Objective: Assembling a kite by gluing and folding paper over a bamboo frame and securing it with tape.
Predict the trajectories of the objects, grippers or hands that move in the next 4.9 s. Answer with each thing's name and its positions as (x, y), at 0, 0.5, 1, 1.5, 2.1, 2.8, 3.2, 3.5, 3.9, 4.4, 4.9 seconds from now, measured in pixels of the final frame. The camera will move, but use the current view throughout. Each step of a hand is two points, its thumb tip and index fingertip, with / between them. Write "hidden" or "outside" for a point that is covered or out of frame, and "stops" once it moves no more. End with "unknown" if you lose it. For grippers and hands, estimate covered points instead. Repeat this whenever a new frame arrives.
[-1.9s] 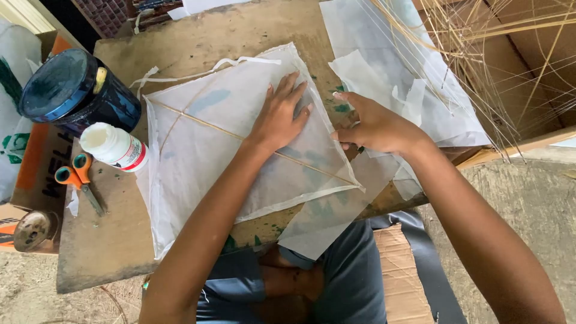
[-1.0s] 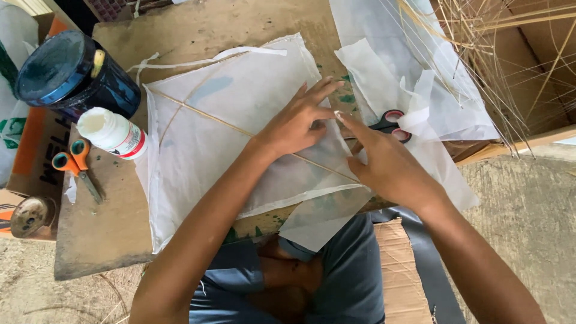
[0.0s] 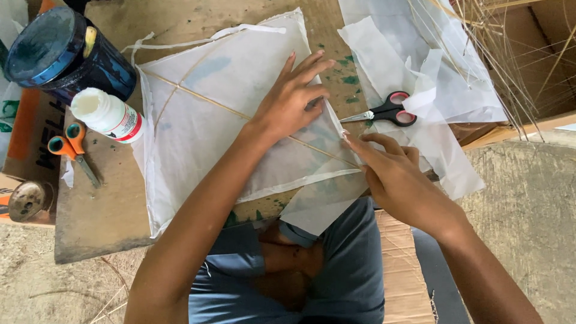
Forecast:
left hand: (323, 101)/(323, 103) (320, 103)/(321, 102) (314, 110)/(322, 100) (310, 95)/(313, 92) (292, 71)/(290, 49) (282, 61)/(283, 45) (290, 55)/(290, 38) (292, 58)/(290, 38) (290, 57)/(287, 39) (290, 59)/(287, 41) (288, 54)/(283, 35)
right hand: (367, 168)/(343, 137) (372, 177)/(354, 144) (349, 200)/(340, 157) (351, 139)/(340, 101) (317, 90)/(317, 40) (310, 94)/(301, 59) (305, 48)/(312, 16) (294, 6)/outside outside (305, 6)/outside (307, 7)/outside

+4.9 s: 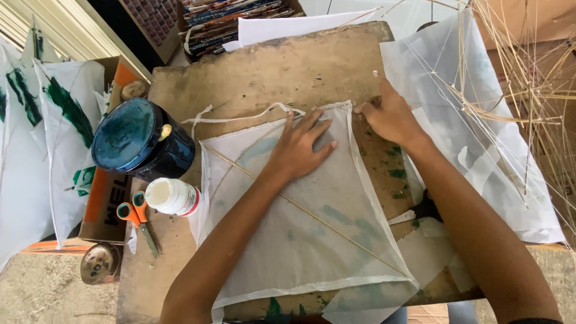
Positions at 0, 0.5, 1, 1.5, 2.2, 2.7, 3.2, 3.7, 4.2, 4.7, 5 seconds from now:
left hand: (337, 143)/(332, 121) (338, 144)/(334, 124) (344, 142)/(337, 114) (346, 141)/(337, 118) (342, 140)/(337, 118) (343, 139)/(337, 118) (333, 137)/(336, 117) (330, 135)/(332, 110) stops
right hand: (360, 107)/(375, 71) (362, 106)/(373, 77) (355, 111)/(362, 77) (366, 118)/(363, 79) (346, 134)/(347, 90) (350, 122)/(354, 64) (348, 143)/(335, 91) (354, 138)/(336, 91) (355, 127)/(345, 84) (340, 134)/(341, 93) (353, 119)/(354, 85)

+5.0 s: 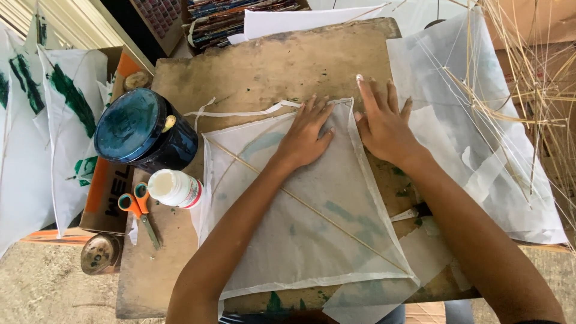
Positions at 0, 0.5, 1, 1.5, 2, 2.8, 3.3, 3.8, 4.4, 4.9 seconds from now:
white paper kite with bamboo frame: (297, 200) (296, 200) (297, 200) (297, 200) (297, 200) (301, 201) (309, 188) (315, 179) (336, 158) (313, 139)
left hand: (333, 130)/(334, 105) (333, 129)/(335, 105) (336, 130)/(337, 111) (332, 128)/(333, 109) (316, 115)/(325, 93) (341, 170)/(325, 132) (357, 166)/(348, 126) (334, 135)/(330, 107) (358, 150)/(340, 112) (316, 143)/(322, 97)
right hand: (358, 115)/(360, 80) (352, 124)/(337, 99) (346, 124)/(352, 89) (337, 129)/(335, 99) (339, 129)/(340, 96) (366, 134)/(362, 100) (373, 135)/(391, 85) (398, 129)/(392, 108) (397, 135)/(394, 110) (384, 143)/(387, 108)

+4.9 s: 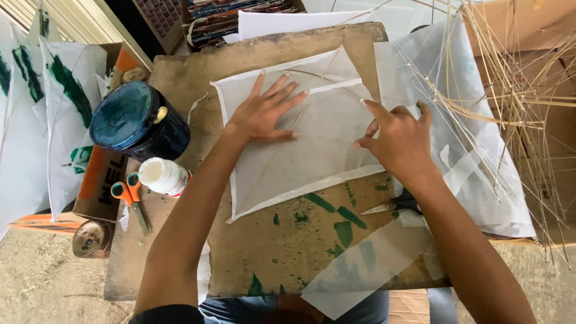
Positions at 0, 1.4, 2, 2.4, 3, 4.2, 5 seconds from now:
white paper kite with bamboo frame: (297, 133) (294, 115) (292, 115) (289, 114) (298, 106) stops
white glue bottle with red label: (165, 177) (165, 177) (165, 177) (165, 177) hidden (186, 181) (188, 183)
left hand: (301, 138)/(308, 94) (293, 134)/(292, 101) (328, 151)/(326, 120) (304, 133)/(305, 110) (173, 149)/(171, 133) (172, 171)/(183, 152) (182, 175)/(187, 155)
right hand: (365, 140)/(367, 106) (372, 130)/(362, 116) (373, 134)/(367, 120) (351, 134)/(350, 125) (231, 161)/(219, 147) (211, 217)/(203, 190) (212, 221)/(204, 193)

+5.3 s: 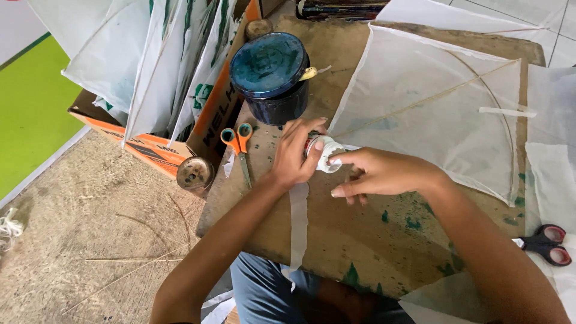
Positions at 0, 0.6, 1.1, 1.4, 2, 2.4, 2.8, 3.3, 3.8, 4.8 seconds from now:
white paper kite with bamboo frame: (436, 105) (436, 105) (436, 105) (436, 105) (436, 105) (436, 105) (436, 105) (425, 114) (412, 110) (417, 107)
white glue bottle with red label: (323, 151) (322, 146) (321, 145) (321, 144) (318, 141) (298, 139) stops
thin white paper strip: (508, 112) (508, 112) (508, 112) (508, 112) (508, 112) (508, 112) (508, 112) (508, 112) (482, 122) (503, 116)
left hand: (318, 141)/(326, 123) (313, 133)/(318, 114) (311, 131)/(315, 111) (312, 132)/(315, 111) (300, 124)/(308, 106) (300, 143)/(293, 110) (462, 146)/(476, 129) (433, 158)/(430, 121) (434, 147)/(450, 112) (457, 141)/(461, 107)
right hand: (336, 196)/(323, 161) (334, 201)/(324, 152) (334, 197)/(326, 156) (334, 190)/(321, 156) (353, 176)/(336, 141) (435, 194)/(410, 152) (510, 201)/(495, 164) (519, 196)/(517, 169) (499, 160)/(509, 118) (514, 147)/(514, 143)

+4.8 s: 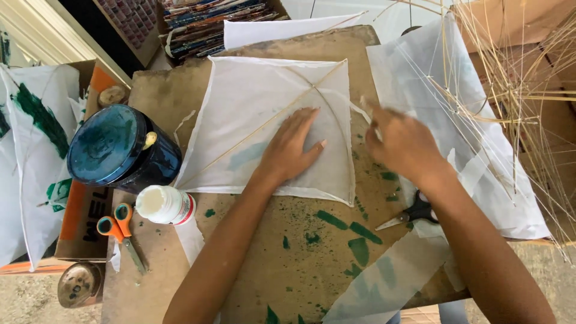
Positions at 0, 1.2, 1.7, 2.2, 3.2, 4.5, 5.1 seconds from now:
left hand: (324, 142)/(317, 110) (332, 153)/(337, 133) (332, 154)/(338, 133) (332, 153)/(337, 133) (327, 109)/(333, 97) (332, 99)/(330, 82) (331, 100)/(333, 86)
right hand: (364, 134)/(365, 129) (371, 219)/(360, 195) (363, 211)/(355, 180) (364, 215)/(356, 184) (354, 127)/(352, 102) (357, 109)/(357, 84) (357, 112)/(351, 99)

